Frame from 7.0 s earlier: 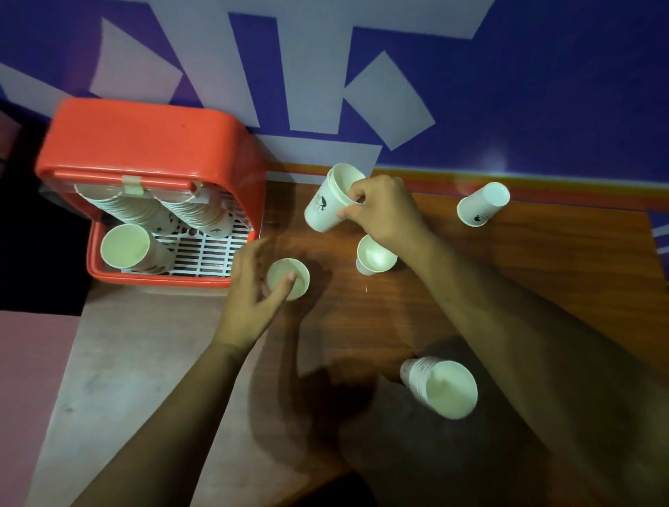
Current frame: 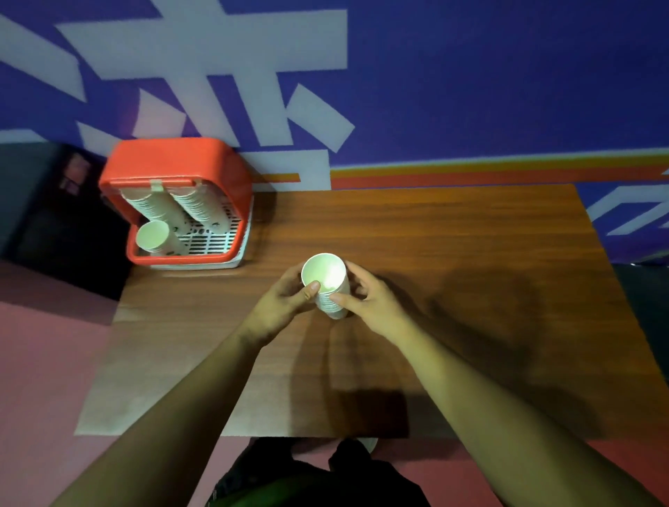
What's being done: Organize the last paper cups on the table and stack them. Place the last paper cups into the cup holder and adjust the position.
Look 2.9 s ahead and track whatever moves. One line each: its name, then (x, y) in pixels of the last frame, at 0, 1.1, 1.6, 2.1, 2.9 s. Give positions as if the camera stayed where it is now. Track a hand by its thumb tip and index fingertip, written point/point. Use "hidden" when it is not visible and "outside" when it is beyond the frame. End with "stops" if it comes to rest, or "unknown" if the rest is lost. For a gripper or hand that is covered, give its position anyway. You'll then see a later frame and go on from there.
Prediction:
tall stack of white paper cups: (327, 284) (145, 203) (166, 215) (140, 216) (140, 216)
clear cup holder lid with orange handle: (162, 187) (162, 187) (162, 187) (160, 185) (174, 202)
left hand: (319, 286)/(323, 267) (141, 209)/(156, 197) (161, 218)/(176, 210) (100, 195)/(98, 171) (129, 239)/(122, 208)
right hand: (331, 301)/(339, 264) (169, 225)/(185, 195) (189, 238)/(205, 211) (166, 191)/(173, 163) (176, 238)/(177, 203)

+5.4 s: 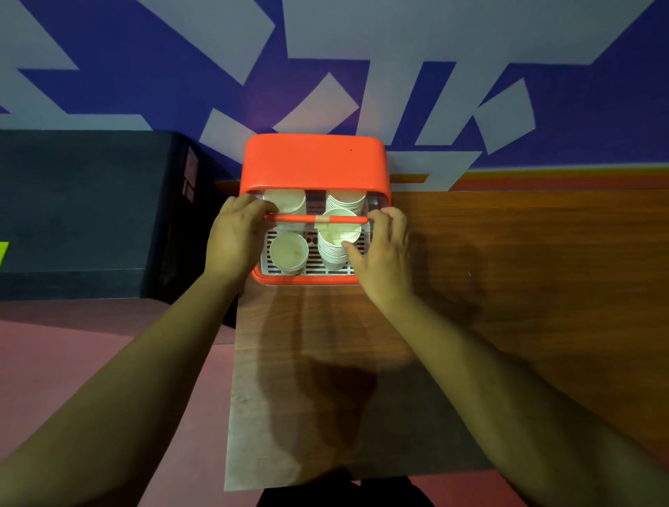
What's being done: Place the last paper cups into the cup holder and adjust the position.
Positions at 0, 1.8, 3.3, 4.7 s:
short stack of white paper cups: hidden hidden (313, 225) (299, 245)
clear cup holder lid with orange handle: (316, 210) (321, 196) stops
left hand: (268, 223)/(270, 210) (272, 211)/(242, 198) (291, 235)/(283, 206) (310, 264)/(289, 221)
right hand: (348, 244)/(371, 218) (362, 235)/(381, 223) (325, 244)/(322, 240) (352, 263)/(357, 248)

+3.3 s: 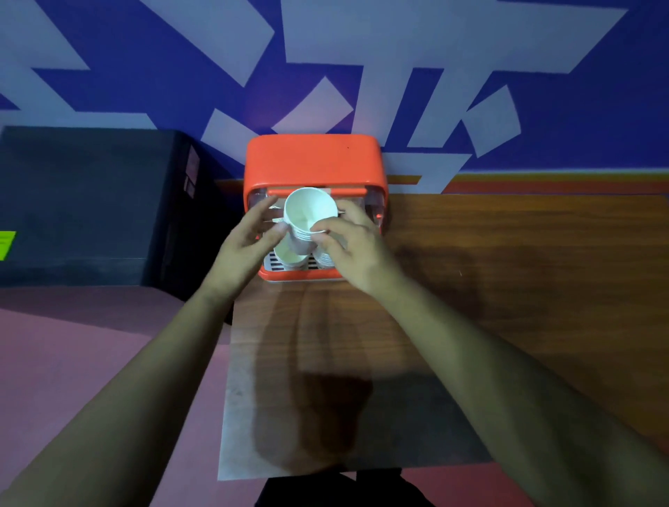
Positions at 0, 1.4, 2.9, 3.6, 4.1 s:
tall stack of white paper cups: (325, 255) (342, 237) stops
short stack of white paper cups: (308, 218) (295, 240) stops
clear cup holder lid with orange handle: (317, 192) (317, 192) (317, 225) (319, 231) (318, 237)
left hand: (287, 227)/(280, 201) (306, 259)/(285, 217) (288, 262)/(277, 248) (286, 262)/(277, 260) (289, 282)/(279, 273)
right hand: (319, 236)/(317, 233) (345, 258)/(351, 245) (359, 255)/(357, 240) (355, 265)/(352, 254) (352, 275)/(356, 264)

